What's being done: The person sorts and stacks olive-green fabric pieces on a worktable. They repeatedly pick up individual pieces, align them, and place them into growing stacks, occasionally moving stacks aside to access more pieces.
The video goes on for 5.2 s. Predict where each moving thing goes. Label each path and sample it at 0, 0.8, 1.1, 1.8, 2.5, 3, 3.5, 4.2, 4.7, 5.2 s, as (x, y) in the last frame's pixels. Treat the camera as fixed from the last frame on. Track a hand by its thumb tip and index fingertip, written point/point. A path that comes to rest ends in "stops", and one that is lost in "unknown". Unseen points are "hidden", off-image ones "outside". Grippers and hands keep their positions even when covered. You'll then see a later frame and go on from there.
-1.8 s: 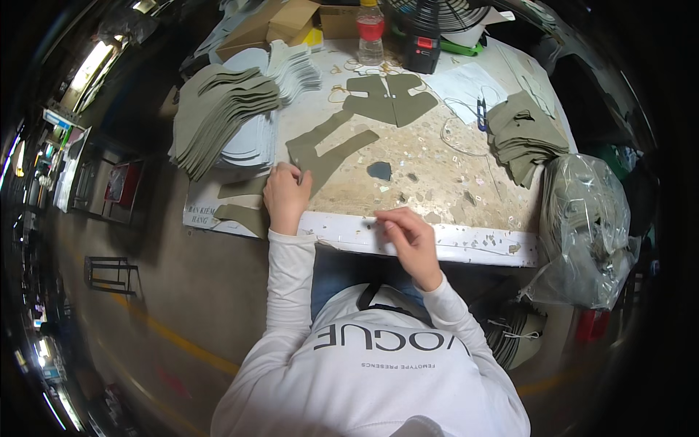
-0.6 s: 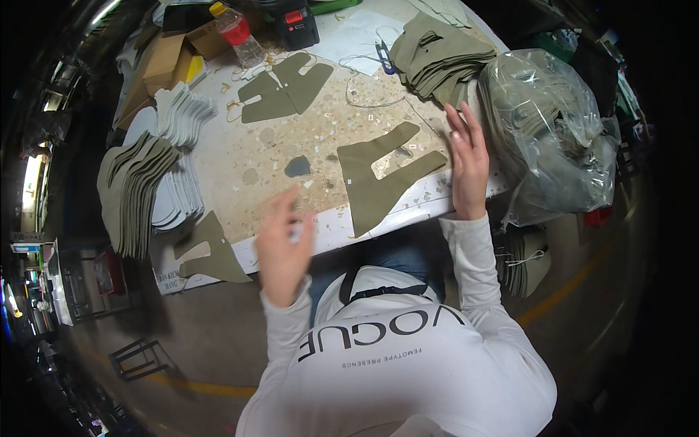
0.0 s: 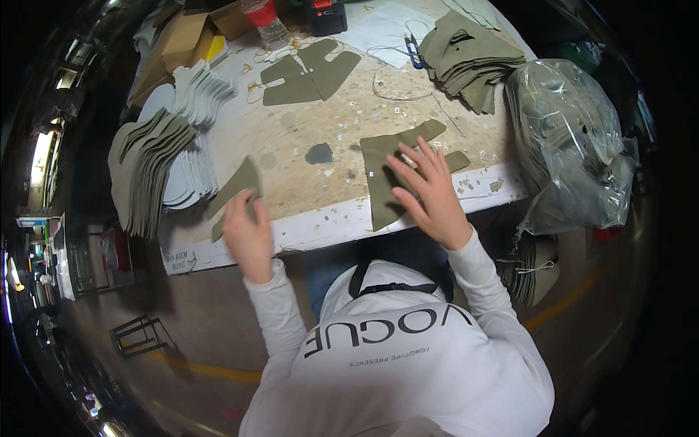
large forked olive fabric piece: (388, 177) (389, 178) (383, 180) (385, 184) (385, 184) (385, 184) (394, 191) (389, 193) (397, 200) (275, 215)
large forked olive fabric piece: (240, 191) (340, 191) (344, 193) (345, 195) (345, 195) (345, 195) (342, 204) (345, 199) (328, 198) (328, 198)
small notched olive fabric piece: (291, 82) (291, 82) (291, 82) (291, 82) (264, 82) (281, 149) (339, 186) (345, 191) (324, 187) (324, 187)
small notched olive fabric piece: (329, 67) (329, 67) (329, 67) (329, 67) (338, 49) (427, 126) (385, 173) (384, 185) (393, 195) (276, 207)
left hand: (257, 202)/(250, 193) (358, 237)/(357, 223) (366, 243)/(364, 227) (263, 88)/(251, 99) (247, 80)/(245, 67) (265, 155)/(260, 132) (349, 226)/(335, 198) (332, 236)/(336, 219) (381, 208)/(390, 165) (264, 228)/(263, 188)
right hand: (394, 193)/(390, 160) (401, 225)/(391, 200) (395, 238)/(387, 215) (362, 89)/(368, 77) (336, 18)/(334, 2) (431, 99)/(416, 84) (406, 205)/(404, 175) (401, 238)/(389, 205) (410, 236)/(407, 212) (379, 192)/(376, 152)

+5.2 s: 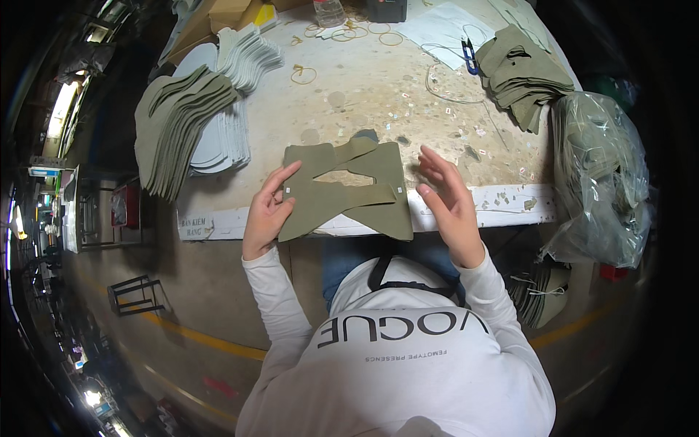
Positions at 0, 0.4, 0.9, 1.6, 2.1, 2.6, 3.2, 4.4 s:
large forked olive fabric piece: (308, 194) (308, 197) (313, 198) (339, 172) (487, 74) (517, 61) hidden hidden
large forked olive fabric piece: (388, 191) (386, 190) (490, 149) (366, 153) (489, 72) (518, 59) hidden hidden
small notched olive fabric piece: (384, 180) (378, 180) (481, 142) (365, 151) (514, 67) (523, 55) hidden hidden
small notched olive fabric piece: (308, 186) (308, 189) (315, 190) (337, 166) (483, 68) (515, 57) hidden hidden
thick stack of large olive fabric pieces: (178, 122) (178, 122) (178, 122) (178, 122) (178, 122) (178, 122) (178, 122) (190, 52)
left hand: (293, 206)/(299, 164) (296, 206)/(297, 166) (301, 209)/(294, 177) (315, 188)/(303, 153) (330, 173)/(333, 157) (330, 180)/(334, 165) (121, 193)/(155, 183) (131, 83)/(162, 72)
right hand: (420, 188)/(424, 148) (396, 196)/(394, 157) (502, 133)/(485, 98) (346, 192)/(327, 162) (504, 69)/(469, 54) (551, 66)/(530, 45) (470, 204)/(446, 180) (434, 90)/(441, 84)

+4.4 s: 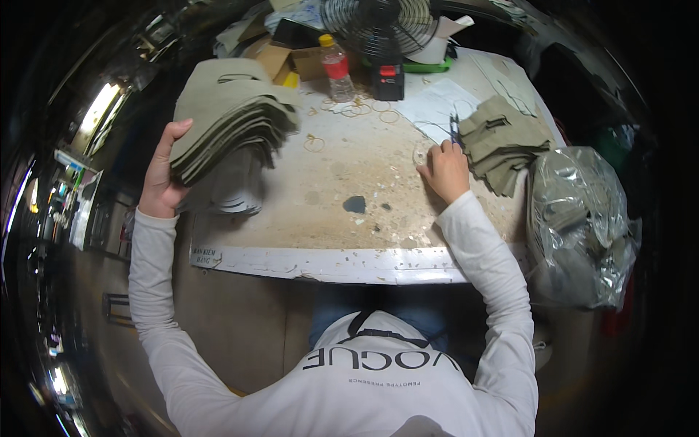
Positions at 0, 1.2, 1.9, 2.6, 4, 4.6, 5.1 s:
thick stack of large olive fabric pieces: (229, 115) (403, 250) (392, 233) (347, 269) (346, 254) (347, 260) (347, 260)
thin pale tying string: (418, 158) hidden (411, 202) hidden (309, 227) (301, 239) (310, 245)
left hand: (182, 124)/(205, 122) (346, 258)/(379, 238) (358, 242)/(365, 235) (304, 258)/(305, 256) (305, 225)/(310, 230) (306, 229)/(307, 235) (303, 228)/(305, 245)
right hand: (423, 163)/(429, 157) (407, 259)/(406, 236) (434, 202)/(427, 207) (278, 227)/(297, 227) (337, 256)/(324, 231) (314, 235)/(322, 248) (324, 233)/(333, 246)

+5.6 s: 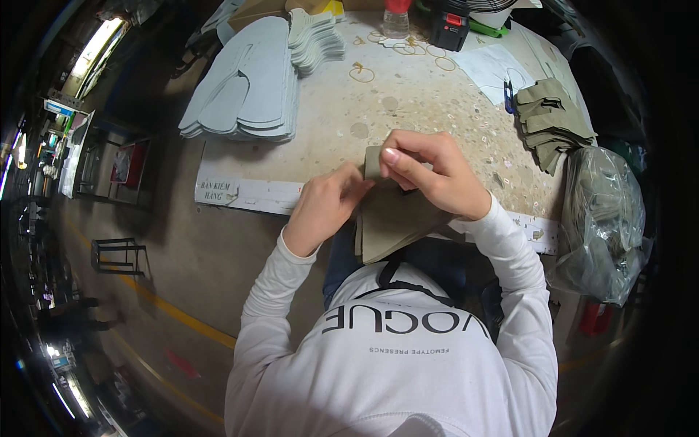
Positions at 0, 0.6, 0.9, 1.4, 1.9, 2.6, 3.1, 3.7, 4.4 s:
thick stack of large olive fabric pieces: (399, 210) (399, 210) (399, 210) (399, 210) (399, 210) (392, 190) (520, 263) (515, 324) (549, 343)
thin pale tying string: (374, 181) (353, 167) (350, 182) (356, 183) (364, 184) (356, 176) (441, 233) (530, 306) (566, 346)
left hand: (366, 183)/(360, 187) (357, 177)/(364, 174) (334, 174)/(341, 181) (344, 182)/(343, 196) (340, 174)/(336, 191) (303, 219)/(321, 211) (426, 184)/(427, 191) (526, 285)/(527, 295) (557, 337)/(573, 310)
right hand: (386, 155)/(389, 173) (343, 121)/(342, 111) (365, 190)/(366, 181) (366, 186)/(367, 179) (382, 166)/(385, 178) (372, 258)/(363, 225) (497, 295)/(562, 248) (522, 349)/(551, 332) (556, 364)/(551, 345)

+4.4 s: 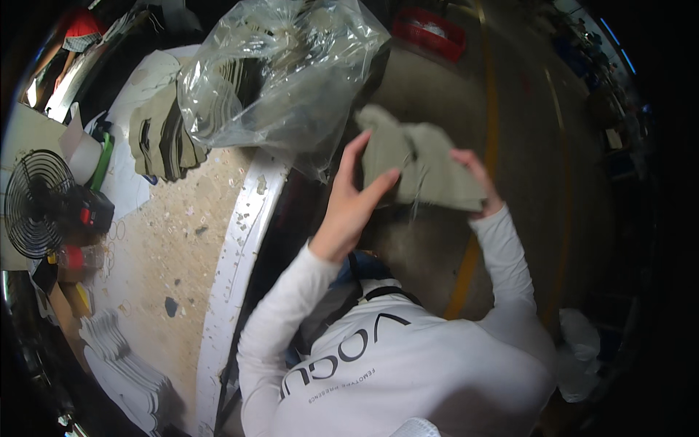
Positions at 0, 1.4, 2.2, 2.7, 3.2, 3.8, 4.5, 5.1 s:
thick stack of large olive fabric pieces: (417, 164) (402, 151) (360, 186) stops
thin pale tying string: (413, 158) (387, 169) stops
clear plastic bag of fabric pieces: (284, 74) (284, 74) (284, 74) (276, 62) (277, 55) (250, 86) stops
bundle of notched olive fabric pieces: hidden hidden hidden hidden hidden (184, 57) (164, 347) (165, 349)
bundle of notched olive fabric pieces: hidden hidden hidden hidden hidden (198, 138) (165, 368) (166, 367)
thin white tying string: hidden hidden hidden hidden hidden (104, 127) (163, 360) (158, 368)
left hand: (396, 172)/(373, 130) (301, 183)/(310, 174) (189, 211)/(177, 180) (179, 144)/(175, 139) (193, 119)/(193, 133) (157, 197)/(197, 178) (172, 357)/(159, 362) (181, 355)/(157, 362)
right hand: (453, 151)/(427, 152) (411, 135)/(415, 131) (380, 59)/(375, 56) (263, 81)/(228, 51) (252, 84)/(219, 69) (200, 73)/(184, 19) (174, 339)/(155, 346) (167, 357)/(166, 346)

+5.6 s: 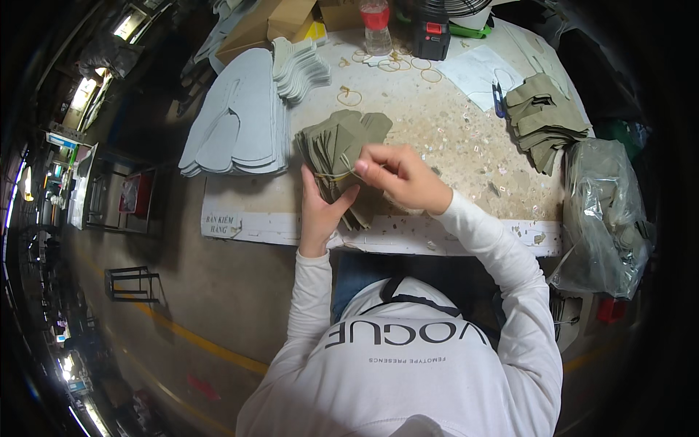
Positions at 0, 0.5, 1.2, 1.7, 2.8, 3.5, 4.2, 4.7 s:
bundle of notched olive fabric pieces: (352, 158) (353, 156) (342, 176) (334, 178) (325, 163) (329, 182) stops
bundle of notched olive fabric pieces: (323, 164) (322, 165) (323, 169) (323, 171) (384, 181) (399, 171) (440, 183) (401, 213)
thin white tying string: (347, 164) (351, 167) (365, 137) (357, 136) (390, 101) stops
yellow rubber band: hidden hidden hidden hidden (388, 180) (405, 188) (444, 184) (465, 146)
left hand: (356, 184)/(325, 151) (363, 187)/(328, 154) (334, 196)/(322, 160) (306, 195)/(320, 172) (324, 178)/(322, 164) (416, 191)/(401, 149) (426, 205)/(427, 147) (379, 197)/(401, 185)
right hand: (358, 168)/(372, 174) (364, 158)/(378, 184) (365, 172)/(377, 149) (365, 115)/(376, 117) (394, 203)/(396, 139) (430, 198)/(425, 179) (462, 180)/(461, 191) (462, 135)/(466, 138)

